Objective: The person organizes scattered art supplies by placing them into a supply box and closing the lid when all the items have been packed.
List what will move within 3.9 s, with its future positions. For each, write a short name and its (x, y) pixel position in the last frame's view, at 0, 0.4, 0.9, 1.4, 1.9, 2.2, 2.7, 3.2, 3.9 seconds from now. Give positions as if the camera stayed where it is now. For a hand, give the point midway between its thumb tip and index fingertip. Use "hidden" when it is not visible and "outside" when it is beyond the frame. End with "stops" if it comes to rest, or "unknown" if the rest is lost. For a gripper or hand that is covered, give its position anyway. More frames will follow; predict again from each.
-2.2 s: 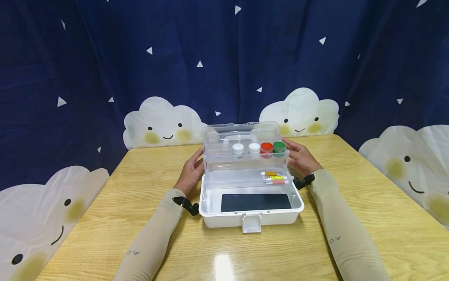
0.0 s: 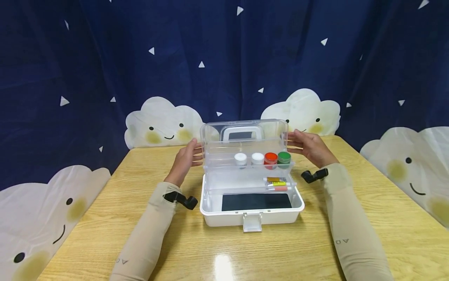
left hand: (202, 142) (203, 141) (202, 142) (203, 142) (205, 145) (206, 147) (206, 150) (209, 146) (209, 146)
right hand: (291, 134) (290, 128) (290, 128) (287, 132) (287, 139) stops

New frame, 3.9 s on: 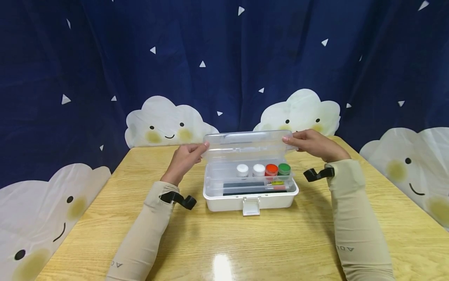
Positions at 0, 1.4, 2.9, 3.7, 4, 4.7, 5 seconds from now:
left hand: (210, 146) (213, 149) (215, 155) (216, 160) (216, 161) (218, 163) (220, 166)
right hand: (285, 142) (284, 149) (283, 149) (282, 154) stops

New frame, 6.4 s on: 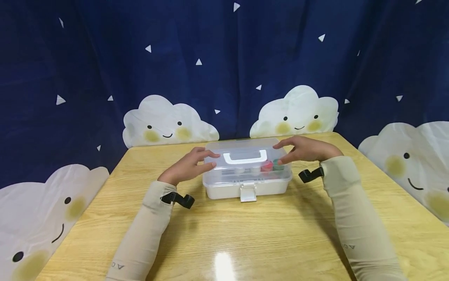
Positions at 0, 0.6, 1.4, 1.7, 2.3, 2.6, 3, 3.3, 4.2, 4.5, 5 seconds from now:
left hand: (219, 161) (232, 164) (242, 175) stops
right hand: (278, 156) (273, 156) (253, 177) (255, 178) (254, 173) (254, 174) (255, 179) (253, 179) (252, 172) (251, 171) (249, 168)

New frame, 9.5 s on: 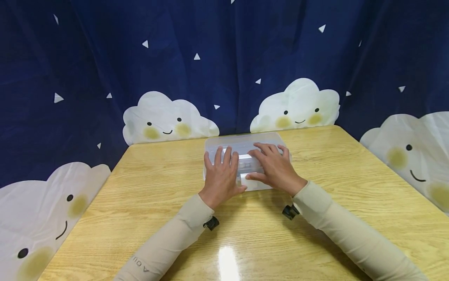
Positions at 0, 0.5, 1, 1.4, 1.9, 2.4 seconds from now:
left hand: (242, 171) (242, 170) (242, 170) (242, 171) (242, 167) (234, 157)
right hand: (250, 166) (250, 166) (250, 166) (250, 166) (250, 165) (256, 154)

